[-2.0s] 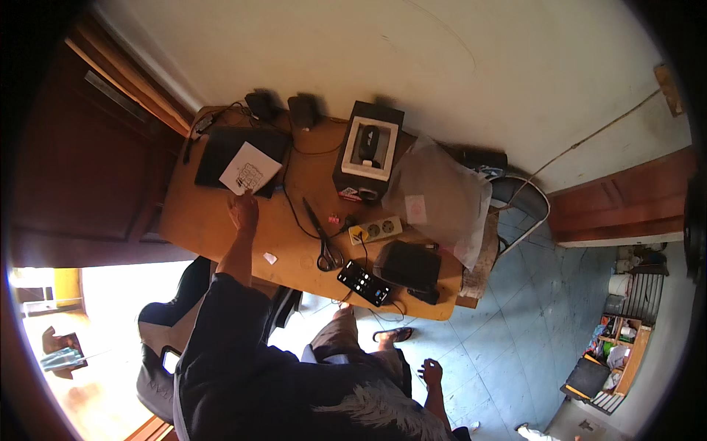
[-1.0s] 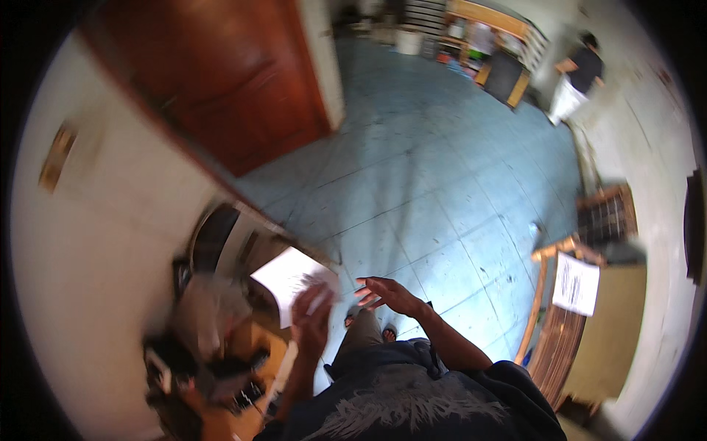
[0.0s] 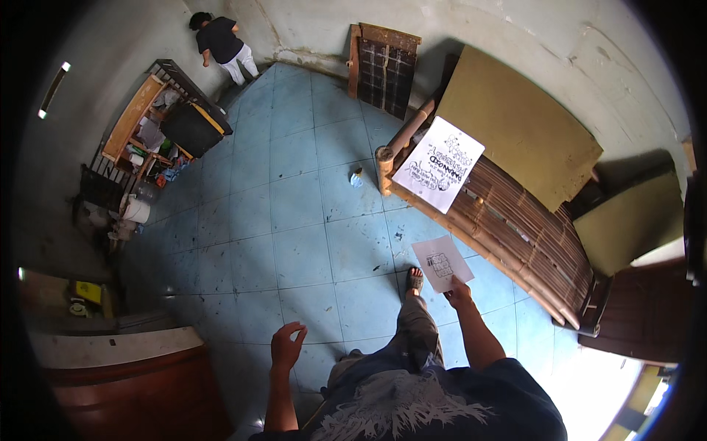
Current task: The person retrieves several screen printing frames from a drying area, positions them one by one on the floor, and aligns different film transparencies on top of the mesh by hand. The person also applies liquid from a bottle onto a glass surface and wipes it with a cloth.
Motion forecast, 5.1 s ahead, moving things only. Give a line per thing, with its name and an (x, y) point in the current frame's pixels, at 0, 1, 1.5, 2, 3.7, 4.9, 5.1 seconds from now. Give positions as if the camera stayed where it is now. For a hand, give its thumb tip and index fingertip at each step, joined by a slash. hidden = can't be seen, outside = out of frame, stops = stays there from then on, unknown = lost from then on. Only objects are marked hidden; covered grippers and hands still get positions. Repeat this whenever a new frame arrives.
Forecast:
small printed paper sheet: (442, 263) (449, 180) hidden hidden hidden hidden hidden
left hand: (305, 330)/(302, 326) (292, 319)/(293, 323) (233, 235)/(242, 238) (180, 224)/(187, 225) (122, 329)/(123, 328) (115, 400)/(116, 402) (117, 415)/(120, 418)
right hand: (453, 273)/(450, 271) (413, 223)/(416, 227) (316, 216)/(313, 211) (202, 182)/(207, 183) (112, 292)/(112, 290) (102, 368)/(102, 369) (97, 383)/(97, 382)

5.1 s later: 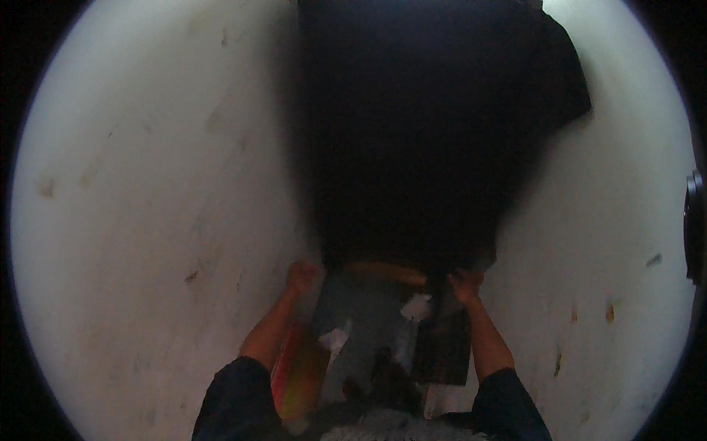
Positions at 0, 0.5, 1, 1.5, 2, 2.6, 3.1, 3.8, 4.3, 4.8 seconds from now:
black cloth cover: (420, 132) (407, 63) (386, 56) (482, 35) outside (568, 10) (568, 10) hidden hidden hidden
orange screen printing frame with red stripe: hidden hidden hidden (407, 118) (407, 118) (407, 118) (414, 132) (417, 182) (413, 227) (391, 245)
left hand: (318, 274)/(312, 266) (378, 228)/(369, 220) (399, 242)/(396, 236) (338, 247)/(342, 237) (335, 268)/(336, 264) (335, 175)/(337, 179) (351, 153)/(347, 160) (362, 175)/(359, 186) (340, 252)/(336, 255) (292, 219)/(302, 215)
right hand: (450, 279)/(459, 271) (442, 244)/(444, 244) (405, 276)/(388, 272) (495, 53)/(501, 56) (490, 23)/(504, 21) (454, 180)/(449, 186) (462, 182)/(461, 184) (452, 288)/(449, 288) (451, 343)/(428, 338) (463, 340)/(438, 330)

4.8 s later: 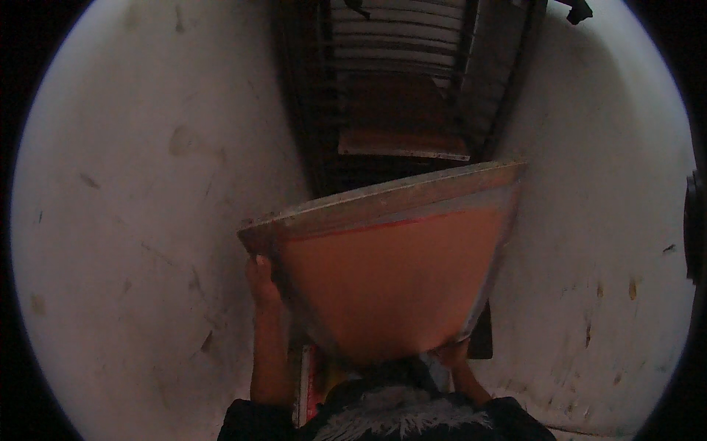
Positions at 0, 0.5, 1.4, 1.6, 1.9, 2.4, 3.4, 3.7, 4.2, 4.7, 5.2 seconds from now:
orange screen printing frame with red stripe: (387, 270) (399, 272) (356, 291) (359, 291) (356, 277) (359, 243) (409, 298) (413, 352) (423, 415) outside outside
orange screen printing frame: (400, 119) (400, 119) (435, 160) (436, 176) (430, 182) (417, 187) (452, 234) (452, 280) (470, 347) (481, 373) (477, 427)
left hand: (256, 262)/(267, 249) (252, 349)/(266, 327) (313, 382)/(294, 391) (322, 376)/(308, 385) (318, 344)/(295, 356) (324, 287)/(306, 285) (425, 368)/(401, 375) (419, 414)/(403, 416) (404, 437)/(405, 435) outside unknown
right hand: (470, 333)/(441, 327) (480, 261)/(469, 258) (449, 189)/(444, 189) (458, 206)/(453, 206) (464, 208)/(458, 207) (460, 206)/(456, 202) (458, 225)/(459, 230) (457, 256)/(462, 256) (469, 313)/(474, 303) (474, 349)/(476, 335) (466, 408)/(459, 396)

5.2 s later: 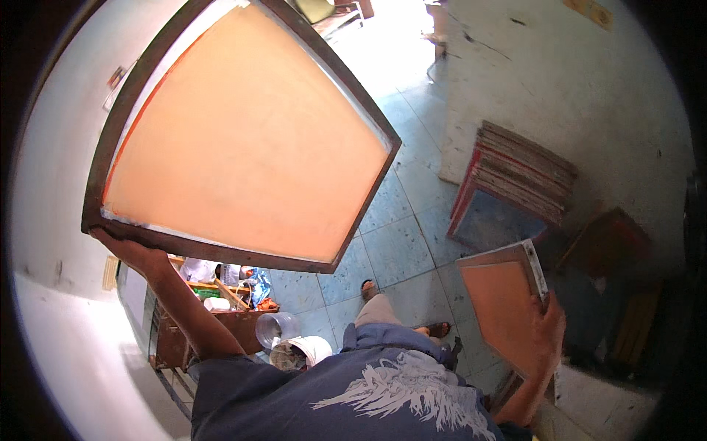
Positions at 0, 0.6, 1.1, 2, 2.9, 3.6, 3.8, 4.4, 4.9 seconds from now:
orange screen printing frame with red stripe: (237, 138) (209, 196) (234, 218) (295, 223) (515, 215) (495, 216) (497, 209) (483, 209) (483, 209)
orange screen printing frame: (506, 309) (412, 52) (377, 8) (428, 243) (525, 332) (506, 260) (505, 260) (503, 252) (362, 166)
left hand: (92, 233)/(99, 206) (151, 240)/(152, 247) (191, 255)/(191, 260) (238, 241)/(241, 237) (482, 221)/(483, 210) (465, 214)/(470, 206) (471, 208)/(471, 201) (382, 254)/(373, 257) (325, 274)/(328, 286)
right hand: (537, 297)/(552, 292) outside outside (484, 256)/(503, 256) (517, 351)/(523, 360) (534, 284)/(545, 292) (534, 290)/(545, 299) (525, 301)/(536, 306) (404, 176)/(416, 178)

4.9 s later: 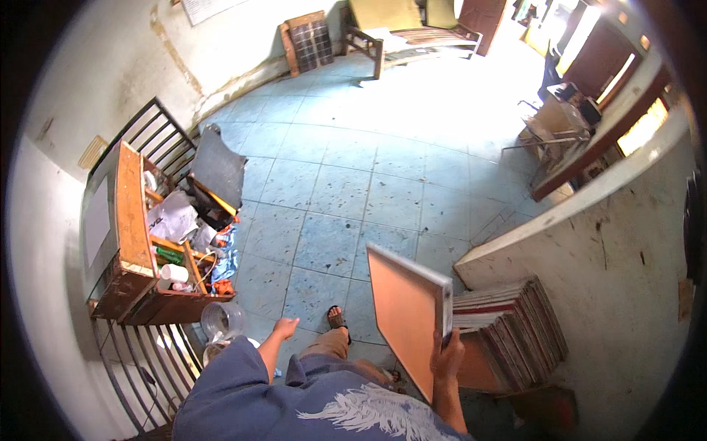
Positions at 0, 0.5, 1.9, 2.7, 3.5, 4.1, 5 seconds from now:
orange screen printing frame: (409, 314) (373, 148) (323, 192) (317, 187) stops
left hand: (297, 317)/(294, 327) (323, 221)/(344, 235) (302, 229)/(306, 239) (313, 223)/(314, 231) (364, 123)/(355, 135) (349, 90)/(348, 94) (394, 63)/(395, 67)
right hand: (436, 333)/(445, 337) (448, 175)/(448, 179) (365, 217)/(369, 224) (386, 214)/(390, 218) (414, 124)/(417, 129) (430, 88)/(432, 93) (432, 49)/(436, 51)

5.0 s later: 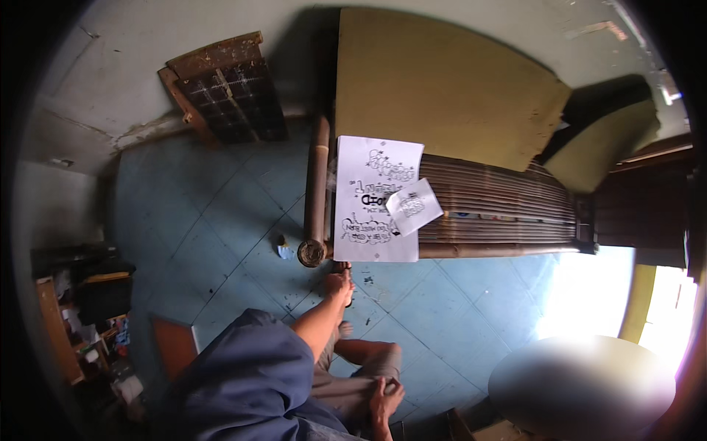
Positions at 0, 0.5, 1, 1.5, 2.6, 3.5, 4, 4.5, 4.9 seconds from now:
large printed paper sheet: (377, 200) (371, 192) (360, 197) (359, 219) outside (156, 433) (153, 392) (174, 359) (186, 352)
left hand: (351, 270)/(351, 271) (348, 246)/(348, 251) (332, 249)/(325, 250) (326, 237)/(320, 234) outside outside (181, 416)/(186, 416) (196, 381)/(200, 383) (205, 376)/(210, 382)
right hand: (384, 381)/(393, 382) (422, 373)/(424, 372) (441, 351)/(440, 350) (444, 342)/(453, 327) outside (160, 407)/(162, 399) (161, 371)/(164, 365) (181, 338)/(183, 333) (192, 332)/(193, 326)

